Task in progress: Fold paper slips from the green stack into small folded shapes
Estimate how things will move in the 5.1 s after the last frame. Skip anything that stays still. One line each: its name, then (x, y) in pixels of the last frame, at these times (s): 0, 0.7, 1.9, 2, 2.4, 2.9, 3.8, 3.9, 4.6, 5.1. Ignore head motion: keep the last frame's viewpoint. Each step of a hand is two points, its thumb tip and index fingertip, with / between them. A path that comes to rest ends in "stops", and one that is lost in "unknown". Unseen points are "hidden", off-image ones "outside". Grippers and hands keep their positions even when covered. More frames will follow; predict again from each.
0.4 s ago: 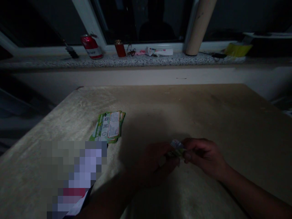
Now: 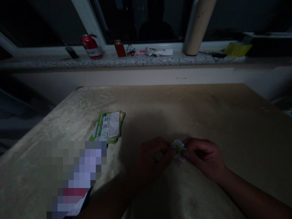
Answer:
folded green and white paper slip: (178, 150) (178, 156) (177, 157) (177, 156) (175, 155) (175, 156) (178, 155) (178, 157) (172, 148) (170, 142)
left hand: (176, 151)/(174, 156) (177, 154)/(173, 163) (177, 150)/(179, 152) (176, 149)/(177, 151) (174, 147)/(175, 149) (175, 148)/(174, 151) (174, 147)/(173, 152) (174, 147)/(173, 152) (168, 139)/(168, 145) (162, 134)/(163, 141)
right hand: (181, 153)/(185, 160) (180, 152)/(183, 158) (179, 153)/(183, 161) (178, 152)/(182, 156) (176, 151)/(174, 157) (176, 152)/(175, 158) (173, 153)/(177, 163) (174, 153)/(178, 162) (170, 153)/(173, 162) (175, 146)/(176, 153)

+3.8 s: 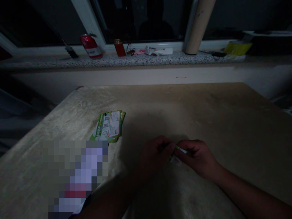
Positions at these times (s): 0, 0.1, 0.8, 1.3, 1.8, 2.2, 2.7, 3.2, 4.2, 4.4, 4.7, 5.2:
folded green and white paper slip: (178, 154) (178, 155) (172, 147) (170, 141) (177, 141) (176, 144) (178, 148) (182, 156) (183, 164) (183, 162) (180, 155) (180, 154)
left hand: (175, 145)/(173, 151) (175, 145)/(173, 151) (169, 138)/(168, 144) (163, 133)/(164, 139) (169, 142)/(167, 150) (170, 143)/(168, 157) (173, 146)/(168, 159) (179, 157)/(171, 168) (178, 158)/(166, 169) (178, 158)/(167, 168) (176, 153)/(170, 165) (175, 150)/(172, 162)
right hand: (174, 151)/(177, 161) (174, 151)/(178, 160) (170, 151)/(173, 160) (175, 144)/(177, 151) (183, 139)/(183, 144) (184, 142)/(183, 148) (181, 147)/(182, 156) (180, 157)/(177, 156) (181, 154)/(181, 166) (181, 152)/(181, 166) (179, 155)/(175, 162) (181, 152)/(189, 171)

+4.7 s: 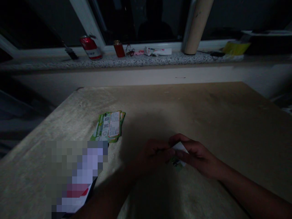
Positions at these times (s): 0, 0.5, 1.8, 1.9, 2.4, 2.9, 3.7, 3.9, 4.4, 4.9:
folded green and white paper slip: (179, 155) (179, 153) (177, 150) (176, 150) (176, 150) (183, 145) (175, 148) (177, 150) (178, 152) (177, 153)
left hand: (176, 152)/(169, 164) (174, 149)/(171, 161) (172, 142)/(170, 153) (172, 142)/(170, 152) (172, 142)/(171, 154) (172, 142)/(169, 153) (169, 146)/(167, 152) (171, 148)/(171, 153) (173, 150)/(172, 155) (172, 151)/(170, 155)
right hand: (178, 154)/(175, 161) (180, 151)/(188, 169) (176, 151)/(173, 145) (177, 151)/(172, 145) (177, 152)/(172, 147) (176, 146)/(178, 149) (174, 145)/(173, 137) (173, 150)/(172, 137) (174, 150)/(174, 138) (176, 149)/(185, 142)

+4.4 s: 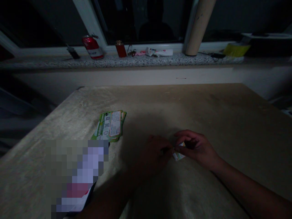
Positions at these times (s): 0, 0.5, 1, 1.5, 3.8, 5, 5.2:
folded green and white paper slip: (179, 152) (178, 153) (171, 147) (172, 149) (176, 148) stops
left hand: (174, 150)/(172, 155) (173, 151)/(170, 155) (165, 145)/(163, 149) (168, 145)/(165, 148) (171, 153)/(175, 147) (172, 157)/(177, 150) (171, 157)/(175, 150)
right hand: (175, 149)/(174, 138) (177, 149)/(185, 142) (178, 140)/(181, 139) (170, 144)/(176, 144) (171, 135)/(181, 137) stops

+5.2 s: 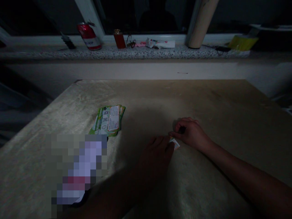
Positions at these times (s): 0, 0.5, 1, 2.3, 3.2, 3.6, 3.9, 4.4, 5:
folded green and white paper slip: (174, 143) (173, 143) (173, 143) (173, 145) (175, 143) (174, 140) (172, 139) (171, 143) (175, 151)
left hand: (170, 152)/(174, 145) (168, 154)/(176, 146) (167, 153)/(175, 147) (170, 153)/(174, 143) (172, 151)/(172, 145) (170, 146)/(171, 140) (166, 141)/(169, 134) (166, 142)/(166, 141) (172, 149)/(170, 150)
right hand: (171, 133)/(178, 134) (174, 137)/(180, 135) (180, 144)/(182, 138) (178, 148)/(175, 142) (180, 147)/(174, 142) (178, 141)/(175, 141) (176, 143)/(176, 146) (176, 137)/(176, 136) (170, 141)/(174, 140)

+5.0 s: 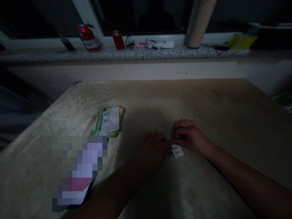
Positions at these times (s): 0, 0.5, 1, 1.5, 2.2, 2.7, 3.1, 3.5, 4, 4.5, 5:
folded green and white paper slip: (176, 151) (176, 150) (176, 153) (176, 152) (176, 152) (177, 152) (175, 152) (174, 153) (173, 150) (175, 142) (174, 143)
left hand: (172, 149)/(171, 150) (170, 149)/(169, 151) (170, 150)/(170, 151) (173, 154)/(171, 150) (174, 154)/(170, 149) (174, 155)/(170, 150) (176, 160)/(171, 150) (176, 164)/(170, 149) (174, 158)/(170, 149) (171, 143)/(170, 145) (168, 143)/(164, 145)
right hand: (171, 142)/(175, 140) (176, 141)/(181, 140) (179, 145)/(180, 144) (178, 146)/(179, 146) (178, 147)/(182, 148) (179, 149)/(189, 151) (179, 157)/(192, 156) (180, 163)/(183, 151) (179, 160)/(175, 146) (180, 144)/(177, 145) (178, 141)/(181, 144)

